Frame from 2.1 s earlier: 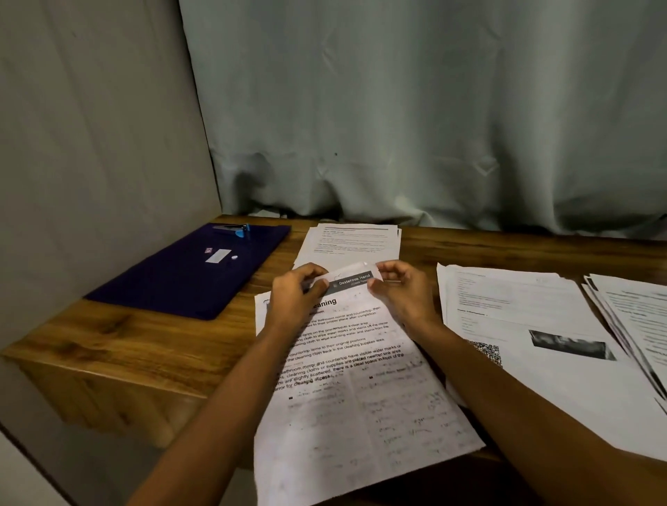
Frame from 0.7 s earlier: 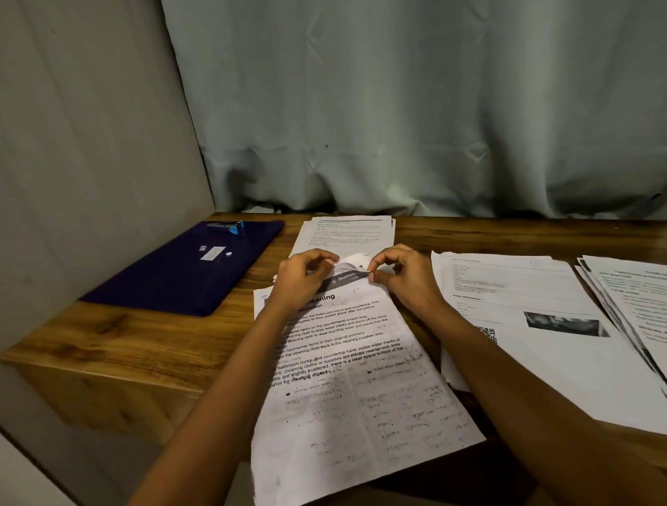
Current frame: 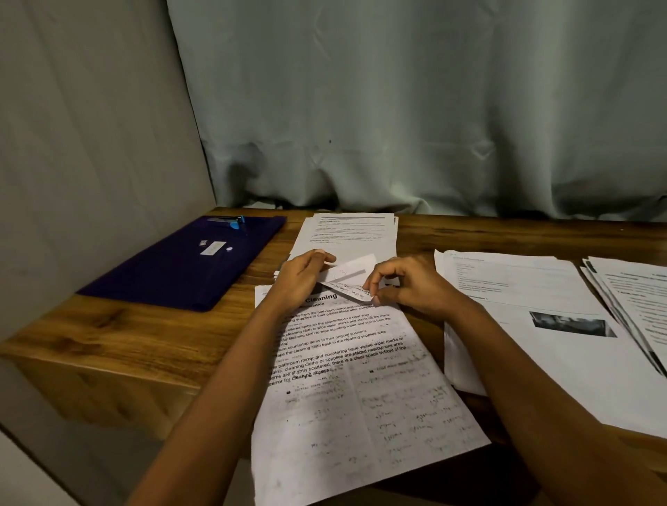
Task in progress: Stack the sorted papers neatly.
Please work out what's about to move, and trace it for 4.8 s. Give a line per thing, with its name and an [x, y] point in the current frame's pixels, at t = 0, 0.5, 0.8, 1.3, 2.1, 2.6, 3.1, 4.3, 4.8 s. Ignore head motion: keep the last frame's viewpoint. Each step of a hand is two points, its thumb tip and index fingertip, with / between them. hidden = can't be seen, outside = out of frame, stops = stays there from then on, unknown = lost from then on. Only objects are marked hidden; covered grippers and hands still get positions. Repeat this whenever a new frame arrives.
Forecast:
Mirror Cleaning printed sheet: [354, 376] [354, 373] [352, 374] [337, 404] [248, 483] [175, 378] [89, 442] [79, 440] [79, 440]
blinkit sheet with handwriting: hidden hidden hidden hidden hidden hidden hidden [382, 337] [376, 302]
printed text sheet: hidden hidden hidden hidden hidden [308, 387] [308, 387] [276, 440] [270, 471]
left hand: [320, 250]/[336, 258] [330, 269]/[338, 260] [326, 272]/[328, 273] [244, 325]/[212, 309] [220, 379]/[193, 367] [143, 331]/[130, 311] [278, 399]/[278, 341] [260, 396]/[255, 343] [267, 381]/[258, 344]
right hand: [369, 300]/[368, 297] [371, 273]/[374, 268] [377, 257]/[379, 254] [361, 268]/[355, 257] [324, 380]/[335, 329] [339, 381]/[352, 339] [330, 356]/[333, 325] [379, 366]/[393, 351] [403, 327]/[407, 310]

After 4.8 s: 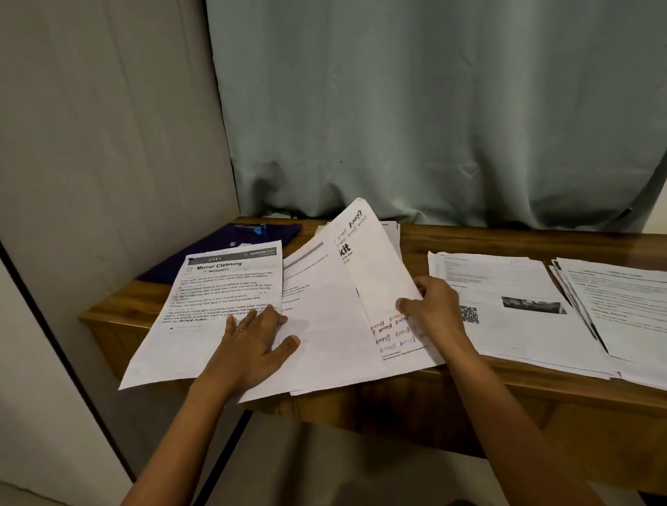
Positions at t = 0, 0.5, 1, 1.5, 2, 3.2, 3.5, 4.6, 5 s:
blinkit sheet with handwriting: [378, 284] [395, 296] [421, 243] [355, 233] [256, 300] [244, 313] [245, 313] [245, 313] hidden
printed text sheet: [321, 323] [327, 329] [327, 329] [327, 329] [327, 329] [328, 327] [339, 293] [264, 320] [263, 318]
printed text sheet: hidden hidden [414, 342] [414, 342] [414, 342] [414, 342] [414, 342] [414, 342] [375, 313]
left hand: [296, 335]/[285, 316] [303, 330]/[290, 313] [302, 331]/[292, 316] [246, 280]/[240, 273] [246, 307]/[233, 286] [240, 316]/[219, 294] [240, 318]/[215, 297] [251, 323]/[220, 296] [245, 328]/[217, 296]
right hand: [399, 301]/[402, 289] [433, 290]/[435, 292] [480, 250]/[480, 250] [413, 246]/[409, 247] [307, 302]/[307, 292] [335, 315]/[358, 297] [384, 270]/[386, 264] [332, 282]/[340, 269] [399, 305]/[423, 285]

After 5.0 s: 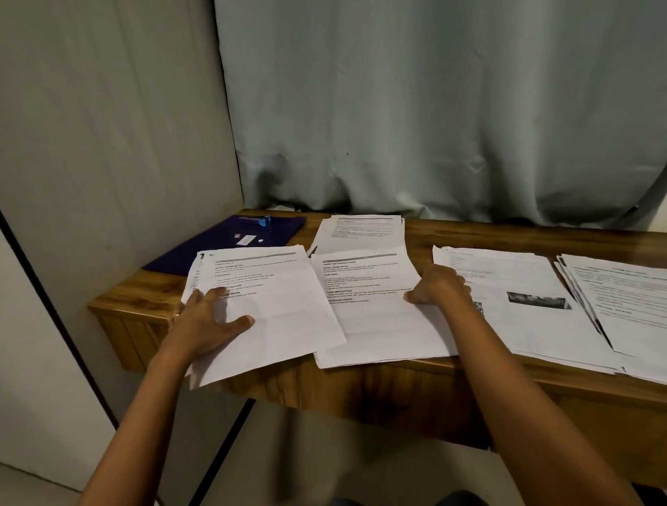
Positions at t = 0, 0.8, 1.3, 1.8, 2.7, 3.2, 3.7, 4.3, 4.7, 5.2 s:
printed text sheet: [380, 306] [391, 249] [302, 261] [270, 311] [265, 309] [265, 309] hidden hidden hidden hidden
sheet with QR code and small photo: hidden [372, 338] [372, 338] [372, 338] [377, 260] [293, 281] [278, 313] [318, 230] [340, 211] [342, 212]
left hand: [251, 319]/[223, 287] [243, 312]/[214, 283] [190, 269]/[184, 274] [241, 317]/[198, 285] [241, 308]/[203, 285] [206, 266]/[194, 279] [234, 293]/[224, 296] [264, 221]/[257, 211] [286, 175]/[276, 174] [289, 177]/[285, 177]
right hand: [404, 299]/[428, 278] [444, 211]/[440, 218] [361, 247]/[356, 251] [325, 280]/[330, 266] [420, 216]/[425, 213] [339, 251]/[340, 249] [321, 283]/[326, 279] [369, 225]/[366, 212] [387, 198]/[390, 187] [394, 190]/[389, 184]

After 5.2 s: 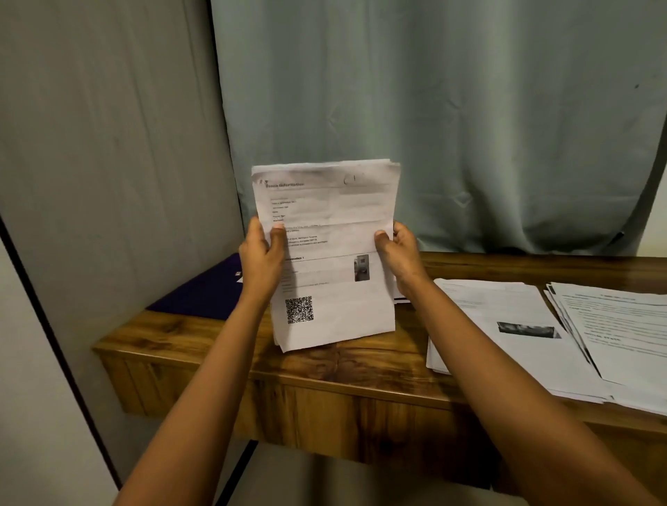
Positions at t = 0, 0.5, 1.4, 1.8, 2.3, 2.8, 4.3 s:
sheet with QR code and small photo: [329, 254] [347, 314] [356, 352] [353, 357] [360, 361] stops
left hand: [282, 222]/[278, 222] [296, 274]/[300, 271] [304, 279]/[306, 270] [303, 282]/[300, 270] [353, 284]/[356, 279] [353, 282]/[355, 278] [355, 289]/[357, 276]
right hand: [379, 230]/[375, 224] [388, 284]/[383, 277] [385, 292]/[385, 289] [378, 301]/[381, 291] [378, 304]/[379, 293] [379, 288]/[379, 282] [376, 292]/[381, 285]

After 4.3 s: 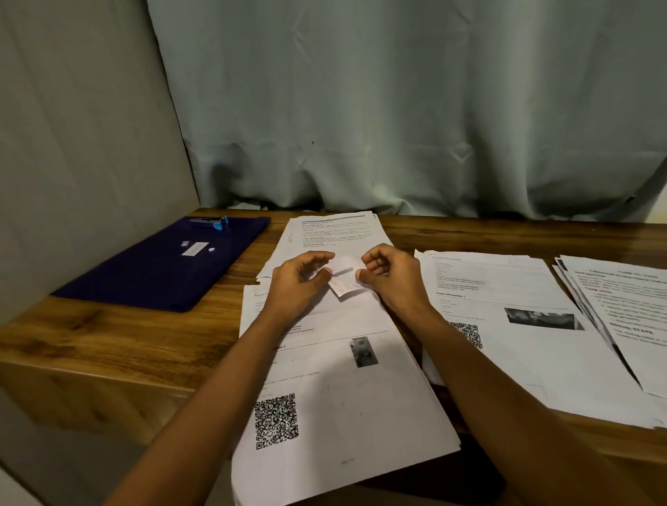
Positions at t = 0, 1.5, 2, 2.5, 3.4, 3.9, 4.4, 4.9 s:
left hand: [328, 268]/[331, 250] [329, 270]/[331, 266] [328, 268]/[333, 250] [331, 262]/[336, 268] [347, 290]/[342, 274] [348, 276]/[340, 257] [336, 262]/[344, 270] [336, 267]/[345, 272]
right hand: [356, 271]/[362, 262] [354, 271]/[362, 263] [357, 264]/[358, 261] [352, 262]/[348, 264] [348, 266]/[349, 257] [346, 256]/[347, 262] [346, 259]/[342, 264] [375, 276]/[376, 267]

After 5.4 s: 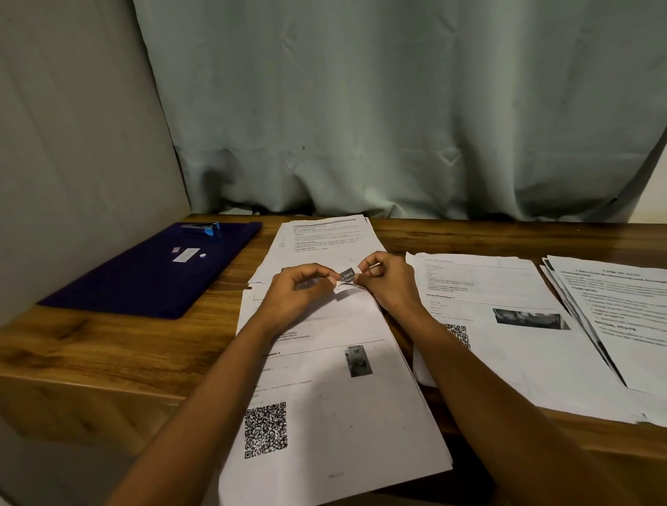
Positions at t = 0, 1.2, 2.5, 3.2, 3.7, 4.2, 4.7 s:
left hand: [335, 275]/[342, 276] [341, 280]/[335, 268] [333, 270]/[333, 271] [335, 277]/[334, 266] stops
right hand: [354, 275]/[360, 269] [335, 276]/[335, 262] [340, 272]/[336, 272] [343, 261]/[341, 266] [342, 258]/[342, 265] [351, 260]/[345, 265] [341, 272]/[339, 262]

